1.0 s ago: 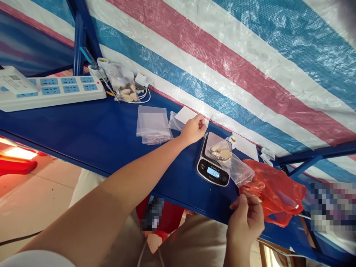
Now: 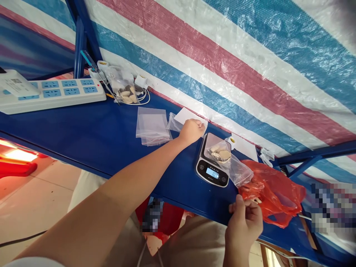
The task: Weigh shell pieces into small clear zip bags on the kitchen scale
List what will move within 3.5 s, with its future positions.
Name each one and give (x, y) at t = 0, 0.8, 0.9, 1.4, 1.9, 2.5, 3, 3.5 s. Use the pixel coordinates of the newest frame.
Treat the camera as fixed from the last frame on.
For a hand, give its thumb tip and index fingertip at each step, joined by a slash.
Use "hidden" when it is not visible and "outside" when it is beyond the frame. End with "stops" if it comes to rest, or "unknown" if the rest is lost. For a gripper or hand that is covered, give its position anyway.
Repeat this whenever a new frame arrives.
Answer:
clear zip bag with shell pieces: (228, 159) (228, 155) (231, 153) (236, 144) (231, 150) stops
left hand: (203, 124)/(194, 128) (202, 127)/(199, 126) (202, 127)/(200, 126) (202, 127)/(199, 126) (202, 127)/(199, 126) (213, 125)/(206, 108) (210, 123)/(195, 128) (202, 127)/(198, 129)
right hand: (238, 194)/(242, 207) (249, 160)/(252, 154) (252, 156)/(256, 149) (257, 147)/(264, 139) (249, 184)/(252, 183) (235, 192)/(247, 195) (238, 195)/(238, 216) (238, 178)/(250, 175)

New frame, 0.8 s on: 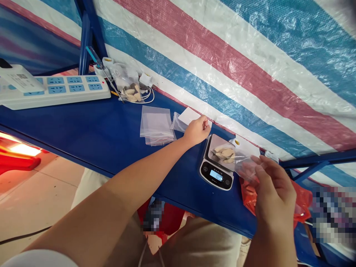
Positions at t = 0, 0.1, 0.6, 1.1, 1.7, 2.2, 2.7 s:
clear zip bag with shell pieces: (234, 158) (236, 155) (242, 147) (237, 153) stops
left hand: (207, 128)/(204, 127) (207, 128)/(204, 127) (206, 128)/(204, 127) (206, 128)/(204, 127) (218, 126)/(212, 109) (215, 124)/(200, 129) (207, 128)/(202, 130)
right hand: (256, 165)/(259, 158) (260, 160)/(264, 153) (267, 151)/(273, 144) (254, 189)/(257, 188) (240, 196)/(252, 199) (242, 199)/(241, 221) (244, 182)/(256, 179)

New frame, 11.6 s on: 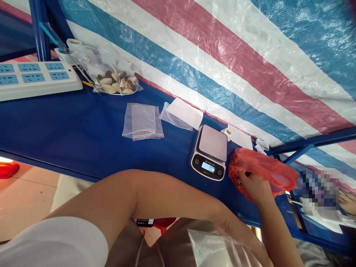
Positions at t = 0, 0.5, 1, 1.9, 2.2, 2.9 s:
clear zip bag with shell pieces: (220, 251) (227, 244) (235, 236) (237, 236) stops
handful of shell pieces: hidden hidden (286, 211) (287, 228) (283, 228) (272, 226)

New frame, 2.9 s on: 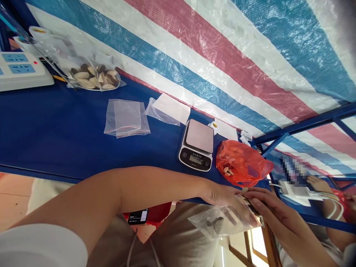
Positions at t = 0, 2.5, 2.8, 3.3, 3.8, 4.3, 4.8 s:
clear zip bag with shell pieces: (221, 220) (223, 213) (258, 187) (207, 137) stops
handful of shell pieces: (251, 205) hidden hidden (229, 168) (223, 178) (229, 176) (229, 175)
left hand: (245, 230)/(256, 222) (258, 206)/(254, 218) (240, 175)/(242, 161) (176, 109)/(175, 110) (183, 115)/(173, 121) stops

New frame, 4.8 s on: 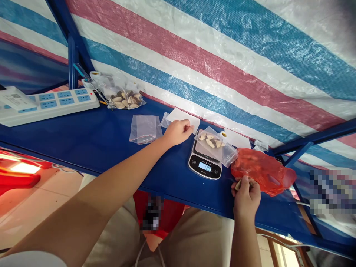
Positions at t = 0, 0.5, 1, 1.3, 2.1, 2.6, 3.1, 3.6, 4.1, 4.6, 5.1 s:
handful of shell pieces: (240, 184) (242, 182) (244, 185) (244, 185) (246, 186) (243, 181) (242, 177) (235, 181) stops
brown shell piece: hidden (228, 182) (226, 175) stops
left hand: (193, 127)/(184, 132) (193, 127)/(183, 131) (193, 127)/(184, 131) (193, 127)/(184, 131) (193, 128)/(184, 132) (193, 128)/(184, 132) (193, 128)/(184, 132) (193, 128)/(184, 132) (190, 127)/(192, 124) (197, 131)/(197, 130) (198, 133)/(196, 131)
right hand: (244, 173)/(242, 181) (234, 173)/(239, 178) (247, 179)/(247, 177) (246, 180)/(247, 176) (248, 178)/(246, 181) (237, 180)/(247, 174) (239, 179)/(243, 178) (241, 179)/(244, 178) (253, 183)/(256, 184) (237, 156)/(238, 154) (232, 156)/(232, 154)

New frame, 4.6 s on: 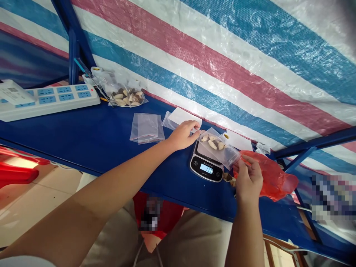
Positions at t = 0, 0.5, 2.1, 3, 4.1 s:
clear zip bag with shell pieces: (217, 147) (212, 148) (185, 137) (176, 126) (157, 138)
few pale shell pieces: hidden hidden (184, 154) (205, 173) (180, 154)
left hand: (200, 132)/(199, 131) (201, 134)/(199, 131) (198, 114)/(184, 106) (189, 110)/(180, 102) (161, 111)/(159, 125)
right hand: (240, 159)/(241, 156) (235, 159)/(235, 157) (191, 164)/(192, 151) (206, 179)/(207, 170) (174, 162)/(177, 152)

